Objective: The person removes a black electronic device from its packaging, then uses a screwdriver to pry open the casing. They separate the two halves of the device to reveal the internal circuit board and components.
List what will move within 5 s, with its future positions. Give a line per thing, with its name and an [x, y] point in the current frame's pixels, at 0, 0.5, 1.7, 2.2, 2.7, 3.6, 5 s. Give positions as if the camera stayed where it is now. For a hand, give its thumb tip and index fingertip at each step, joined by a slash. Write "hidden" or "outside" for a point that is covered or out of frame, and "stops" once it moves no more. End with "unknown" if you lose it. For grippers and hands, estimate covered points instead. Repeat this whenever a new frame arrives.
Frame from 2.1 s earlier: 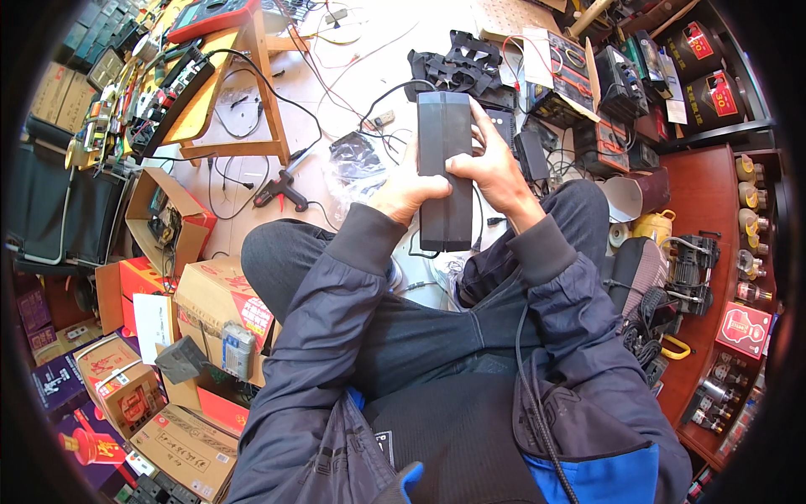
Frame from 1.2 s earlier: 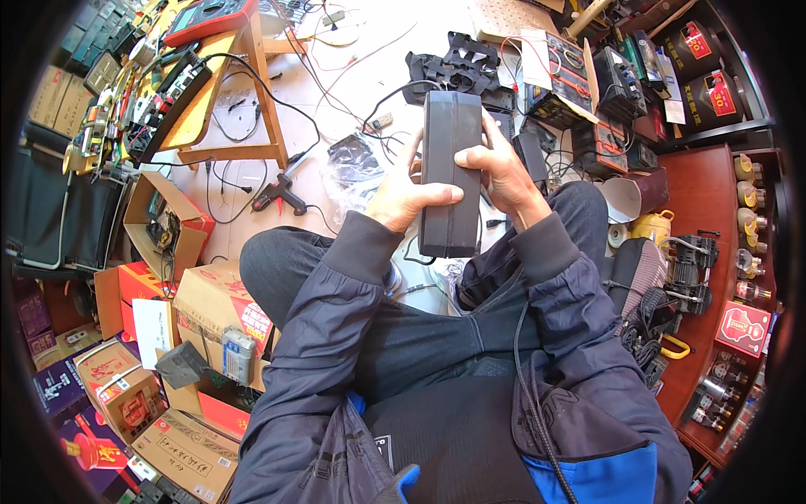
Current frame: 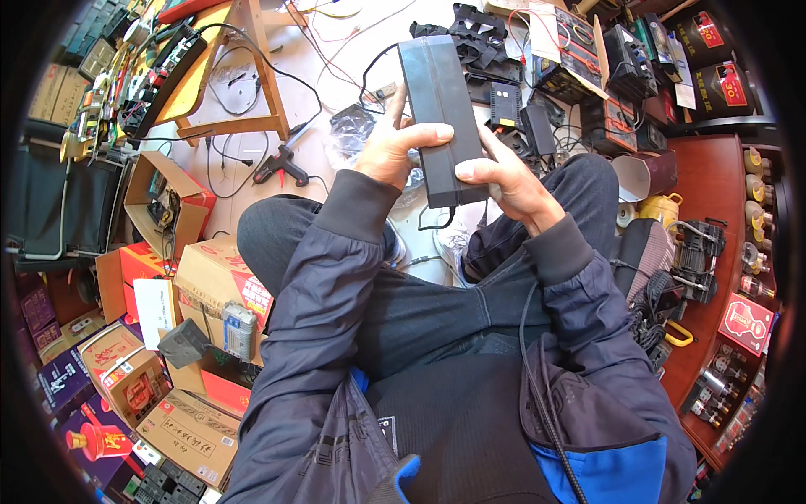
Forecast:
black rectangular battery charger: [443, 121] [449, 127] [449, 132] [447, 130] [456, 139] [457, 143] [460, 137]
left hand: [444, 134]/[420, 83] [452, 142]/[422, 80] [455, 144]/[431, 92] [452, 148]/[421, 88] [455, 155]/[428, 94] [466, 159]/[442, 97] [468, 153]/[432, 84]
right hand: [462, 170]/[459, 117] [469, 178]/[455, 126] [460, 171]/[460, 109] [461, 168]/[461, 102] [468, 126]/[476, 72] [470, 120]/[480, 74] [478, 131]/[478, 98]

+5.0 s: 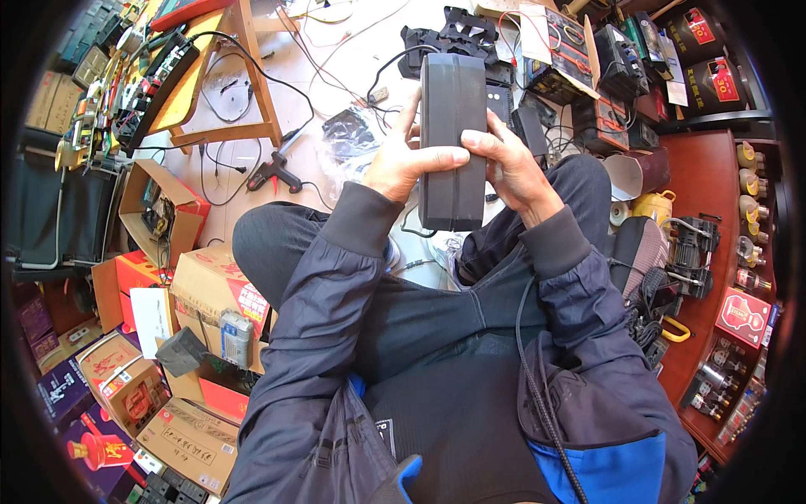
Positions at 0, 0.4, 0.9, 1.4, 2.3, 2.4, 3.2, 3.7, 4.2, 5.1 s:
right hand: [469, 136]/[469, 102] [463, 183]/[461, 125] [467, 187]/[464, 123] [478, 178]/[463, 136] [471, 190]/[458, 135] [471, 190]/[458, 133] [469, 196]/[462, 127] [467, 161]/[477, 106] [472, 138]/[483, 88] [468, 139]/[454, 111]

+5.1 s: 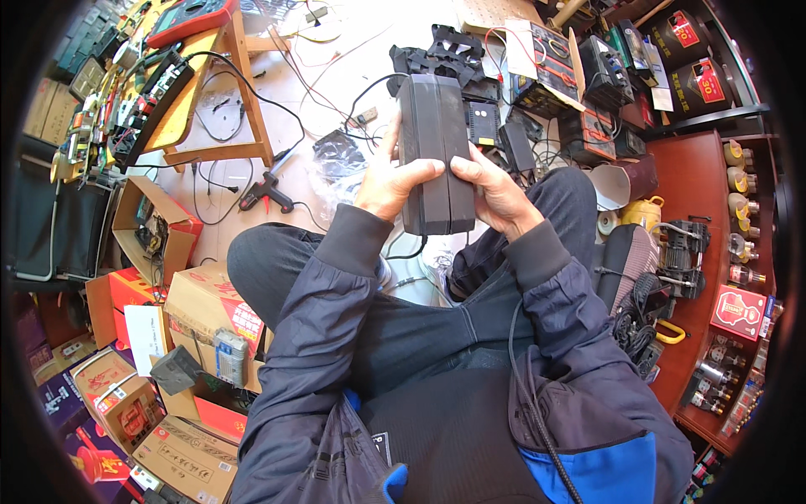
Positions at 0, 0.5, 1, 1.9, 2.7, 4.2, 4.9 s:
black rectangular battery charger: [437, 154] [438, 149] [452, 153] [454, 169] [473, 178] [457, 173] [456, 172]
left hand: [437, 167]/[404, 114] [448, 170]/[402, 104] [380, 133]/[426, 145] [458, 152]/[462, 122] [482, 226]/[448, 129] [467, 198]/[451, 133] [463, 198]/[451, 129]
right hand: [455, 158]/[442, 131] [465, 163]/[447, 133] [486, 153]/[440, 150] [463, 198]/[483, 123] [470, 165]/[463, 91] [462, 175]/[471, 98] [466, 167]/[467, 98]

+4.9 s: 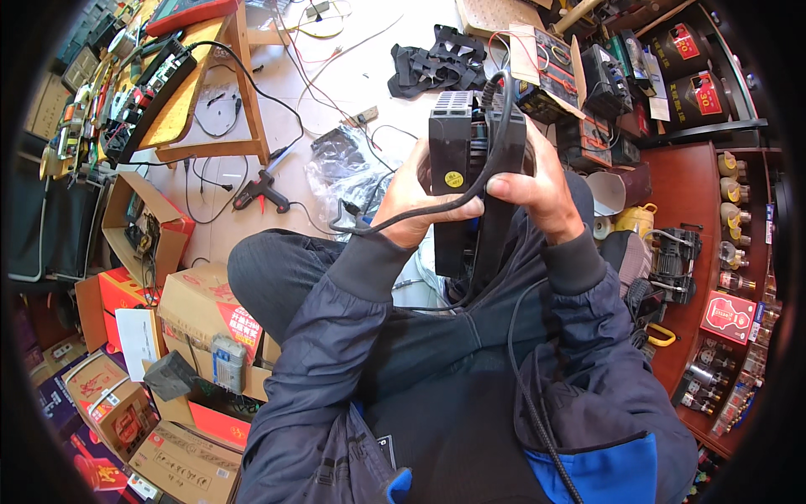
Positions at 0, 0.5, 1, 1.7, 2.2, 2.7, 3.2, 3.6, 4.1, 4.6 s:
black rectangular battery charger: [475, 183] [470, 182] [476, 182] [441, 159] [439, 157] [447, 157] [445, 157] [441, 160] [435, 157] [436, 155]
left hand: [483, 211]/[467, 138] [477, 196]/[467, 143] [474, 172]/[475, 145] [426, 126]/[449, 120] [433, 133]/[450, 120] [432, 138]/[453, 120] [426, 140]/[450, 124] [416, 145]/[441, 126] [392, 150]/[428, 118] [368, 163]/[419, 118]
right hand: [491, 181]/[486, 108] [482, 170]/[478, 106] [495, 151]/[476, 117] [464, 206]/[459, 148] [463, 208]/[460, 150] [479, 212]/[470, 151] [477, 215]/[468, 149] [474, 215]/[471, 151] [468, 227]/[479, 146] [457, 238]/[491, 138]

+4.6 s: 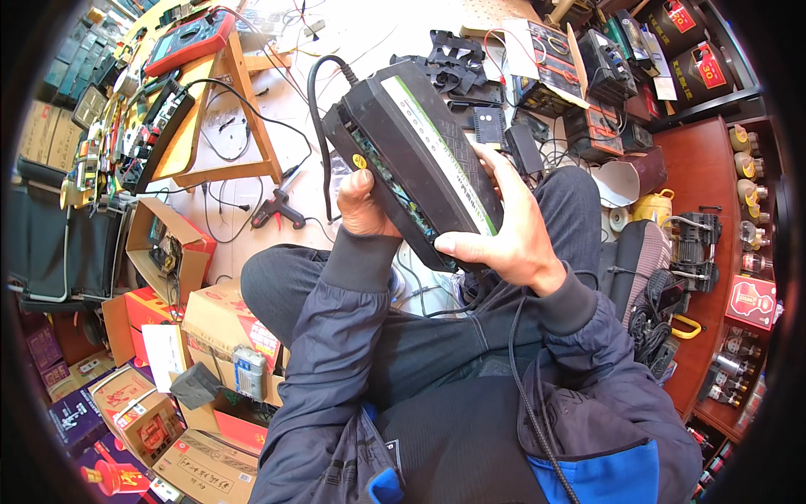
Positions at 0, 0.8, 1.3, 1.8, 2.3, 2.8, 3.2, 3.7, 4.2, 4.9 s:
black rectangular battery charger: [418, 164] [430, 160] [424, 154] [423, 153] [390, 168] [432, 166] [437, 173] stops
left hand: [352, 178]/[400, 129] [413, 152]/[437, 140] [415, 145]/[440, 132] [404, 138]/[426, 124] [320, 158]/[371, 126] [376, 150]/[408, 139] [428, 174]/[430, 141] [422, 164]/[430, 151] [438, 168]/[427, 148] [425, 162]/[427, 155]
right hand: [445, 243]/[474, 140] [466, 203]/[462, 152] [455, 187]/[466, 143] [439, 198]/[476, 131] [472, 216]/[427, 170] [460, 239]/[438, 173] [451, 234]/[458, 156] [464, 226]/[456, 162] [475, 242]/[459, 175] [479, 252]/[466, 170]

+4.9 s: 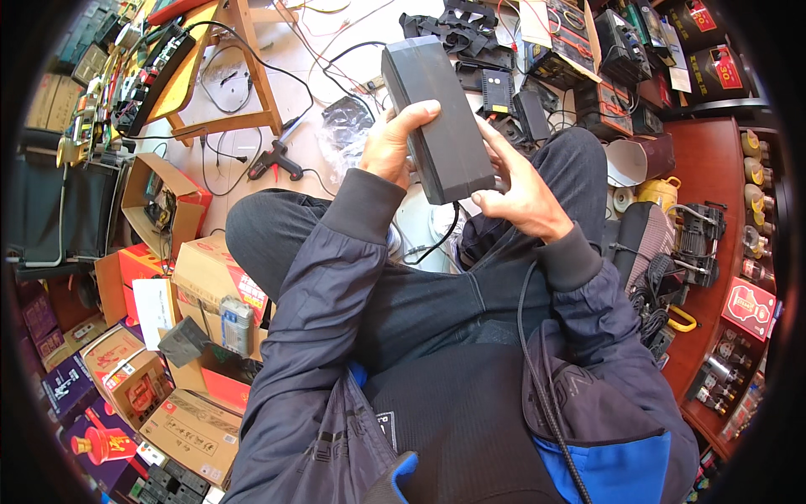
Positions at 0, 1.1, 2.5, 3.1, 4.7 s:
black rectangular battery charger: [438, 120] [455, 137] [458, 141] [444, 123] [454, 110]
left hand: [428, 104]/[431, 102] [459, 142]/[442, 107] [472, 156]/[448, 104] [447, 129]/[442, 100] [482, 156]/[446, 96]
right hand: [481, 199]/[471, 117] [479, 162]/[474, 92] [473, 127]/[474, 68] [475, 179]/[467, 108] [497, 163]/[482, 115]

